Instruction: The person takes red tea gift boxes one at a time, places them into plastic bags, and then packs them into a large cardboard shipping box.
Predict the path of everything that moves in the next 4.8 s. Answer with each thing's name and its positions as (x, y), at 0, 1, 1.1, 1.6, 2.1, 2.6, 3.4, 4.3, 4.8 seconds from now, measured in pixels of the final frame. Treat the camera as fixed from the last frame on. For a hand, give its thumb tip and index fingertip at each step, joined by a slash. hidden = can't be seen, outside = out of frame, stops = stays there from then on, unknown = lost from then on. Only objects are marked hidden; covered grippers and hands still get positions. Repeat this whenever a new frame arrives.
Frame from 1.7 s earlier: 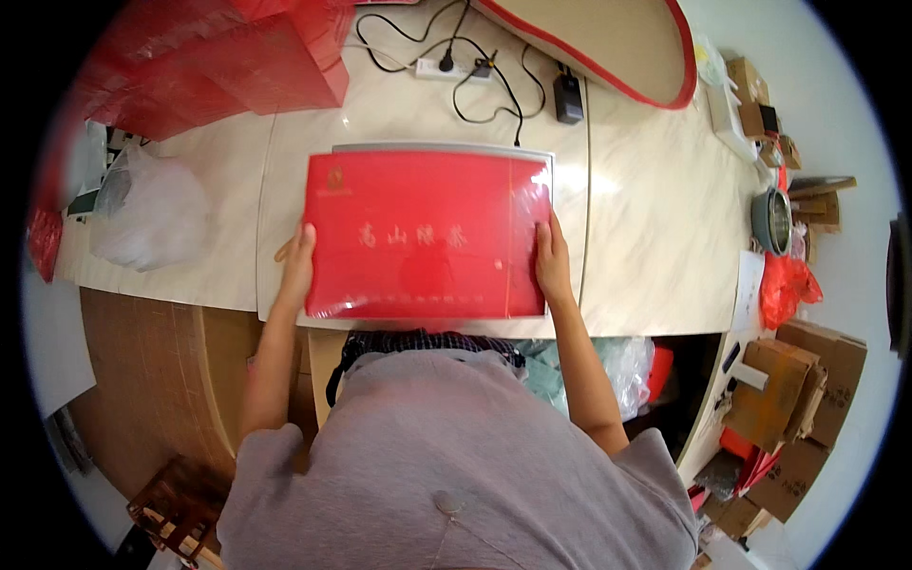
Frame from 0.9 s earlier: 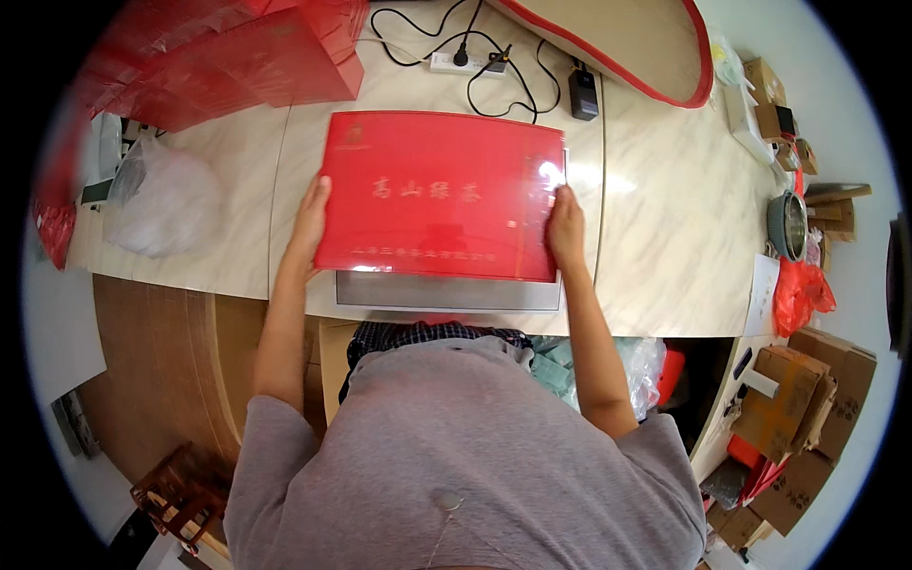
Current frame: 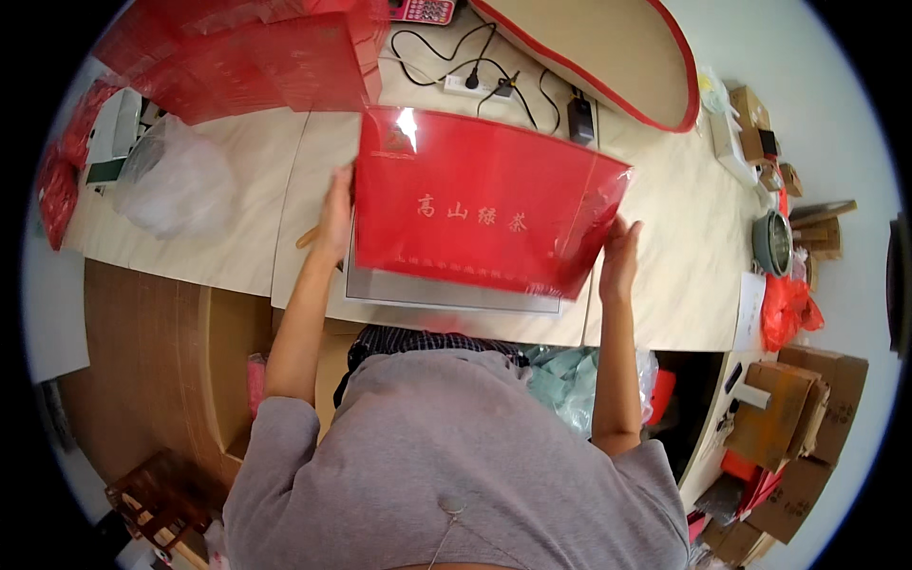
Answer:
red tea gift box: (479, 208) (479, 239) (515, 243) (467, 232) (459, 207) (457, 245) (433, 240) (303, 263) (194, 258)
left hand: (338, 168)/(370, 158) (373, 209)/(374, 204) (416, 215)/(410, 207) (352, 216)/(362, 214) (359, 180)/(356, 167) (353, 234)/(350, 204) (335, 267)/(329, 263) (233, 297)/(279, 306) (139, 186)/(130, 186)
right hand: (641, 224)/(606, 205) (604, 251)/(587, 247) (623, 251)/(600, 250) (582, 228)/(569, 233) (578, 207)/(569, 221) (563, 253)/(567, 247) (540, 216)/(536, 193) (342, 304)/(288, 308) (248, 303)/(182, 215)

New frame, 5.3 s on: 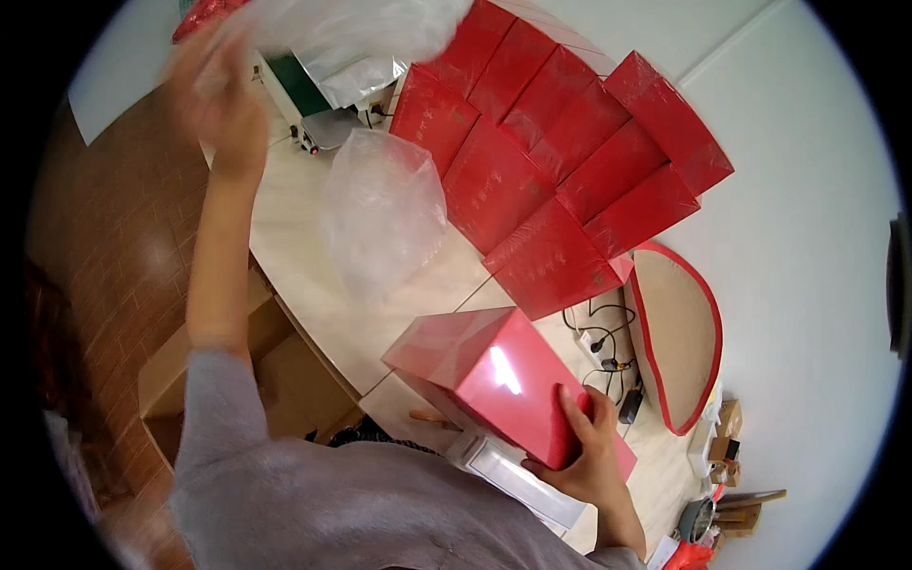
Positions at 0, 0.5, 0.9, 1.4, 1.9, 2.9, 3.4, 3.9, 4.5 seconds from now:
red tea gift box: (502, 392) (499, 387) (473, 455) (401, 553) (433, 539) (441, 528) (474, 475) (400, 465) (386, 449)
clear plastic bag: (356, 26) (213, 230) (183, 336) (174, 424) (267, 314) (398, 320) (359, 335) (335, 335) (316, 319)
left hand: (250, 49)/(248, 41) (90, 261)/(91, 234) (151, 308)/(157, 311) (105, 420)/(114, 414) (168, 178)/(184, 130) (396, 313)/(389, 300) (343, 340)/(343, 352) (320, 330)/(325, 338) (343, 367)/(338, 348)
right hand: (528, 465)/(558, 390) (536, 475)/(591, 397) (527, 521)/(581, 435) outside/(449, 533) (446, 569)/(468, 531) outside/(486, 537) (509, 516)/(566, 464) (420, 487)/(472, 443) (397, 464)/(453, 432)

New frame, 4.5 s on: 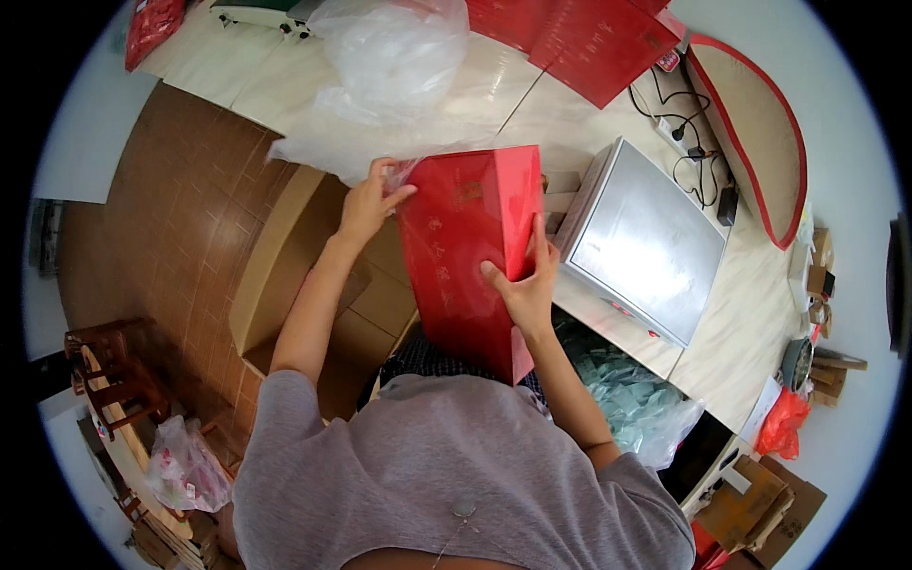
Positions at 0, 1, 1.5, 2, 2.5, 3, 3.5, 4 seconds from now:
red tea gift box: (470, 256) (445, 256) (465, 248) (455, 245) (475, 247) (436, 258) (452, 256) (456, 259)
clear plastic bag: (363, 142) (394, 146) (433, 153) (435, 167) (466, 193) (424, 198) (442, 221) (454, 255)
left hand: (405, 181)/(396, 166) (398, 196)/(428, 170) (345, 244)/(348, 223) (345, 208)/(342, 199) (391, 334)/(387, 325) (334, 227)/(358, 218) (380, 285)/(379, 255) (426, 356)/(392, 305)
right hand: (484, 268)/(541, 216) (458, 263)/(498, 193) (542, 228)/(552, 187) (531, 246)/(543, 177) (547, 236)/(545, 199) (504, 247)/(509, 207) (599, 188)/(563, 173) (532, 282)/(519, 266)

